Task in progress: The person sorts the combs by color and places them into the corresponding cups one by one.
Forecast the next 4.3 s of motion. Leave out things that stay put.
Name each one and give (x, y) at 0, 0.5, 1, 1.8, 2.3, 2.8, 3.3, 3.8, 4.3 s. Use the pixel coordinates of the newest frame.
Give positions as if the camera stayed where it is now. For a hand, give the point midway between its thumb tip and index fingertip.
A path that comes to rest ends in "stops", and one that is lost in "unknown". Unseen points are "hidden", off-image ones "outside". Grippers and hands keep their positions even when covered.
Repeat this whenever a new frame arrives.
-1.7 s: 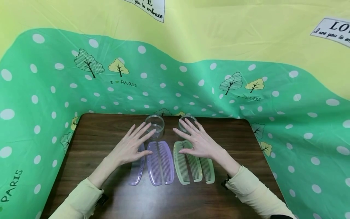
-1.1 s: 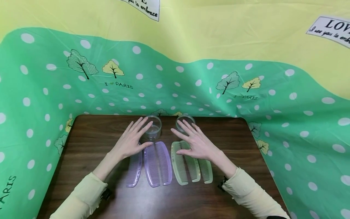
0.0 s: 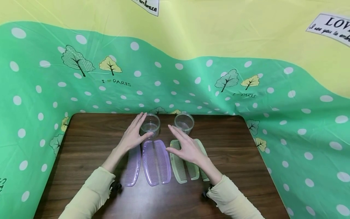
clear glass cup: (150, 125) (150, 125) (150, 125) (150, 126) (149, 126) (147, 128) (145, 129) stops
right hand: (173, 138) (170, 139) (167, 143) (164, 149) (164, 149) stops

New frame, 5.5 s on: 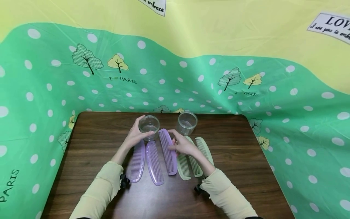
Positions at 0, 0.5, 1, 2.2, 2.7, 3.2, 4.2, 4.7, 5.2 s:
purple plastic comb: (168, 151) (168, 141) (166, 135) (162, 120) (160, 115) (158, 112) (155, 111) (154, 116) (153, 119)
right hand: (172, 141) (173, 131) (172, 125) (170, 110) (169, 105) (168, 102) (164, 104) (163, 107) (161, 111)

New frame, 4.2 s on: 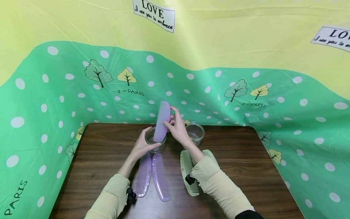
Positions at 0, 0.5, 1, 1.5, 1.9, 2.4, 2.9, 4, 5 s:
purple plastic comb: (162, 122) (161, 126) (160, 129) (159, 132) stops
right hand: (171, 114) (170, 118) (168, 121) (167, 125) (168, 125) (170, 126) (173, 130) (173, 143) (167, 158)

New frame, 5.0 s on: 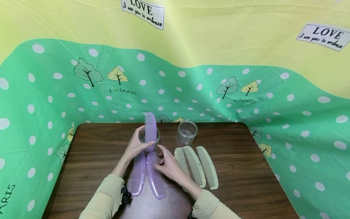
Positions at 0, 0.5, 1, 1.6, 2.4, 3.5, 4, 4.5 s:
right hand: (161, 156) (158, 163) (157, 167) (156, 169) (157, 168) (160, 166) (162, 164) (165, 161)

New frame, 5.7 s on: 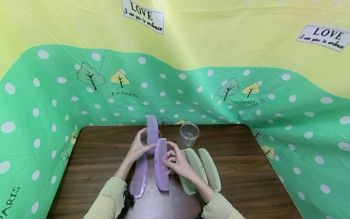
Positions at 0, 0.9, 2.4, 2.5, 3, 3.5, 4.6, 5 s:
purple plastic comb: (161, 164) (160, 153) (154, 136) (154, 135) (153, 127) (153, 122) (152, 126) (152, 130)
right hand: (170, 152) (168, 142) (163, 125) (163, 124) (162, 116) (163, 112) (161, 117) (161, 120)

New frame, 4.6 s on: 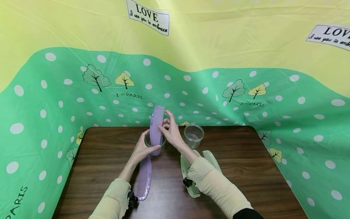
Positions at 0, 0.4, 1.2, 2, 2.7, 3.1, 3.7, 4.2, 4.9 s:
purple plastic comb: (156, 128) (156, 131) (154, 135) stops
right hand: (166, 118) (165, 122) (164, 126) (170, 128) (169, 135) (167, 140) (164, 148) (160, 156) (156, 161)

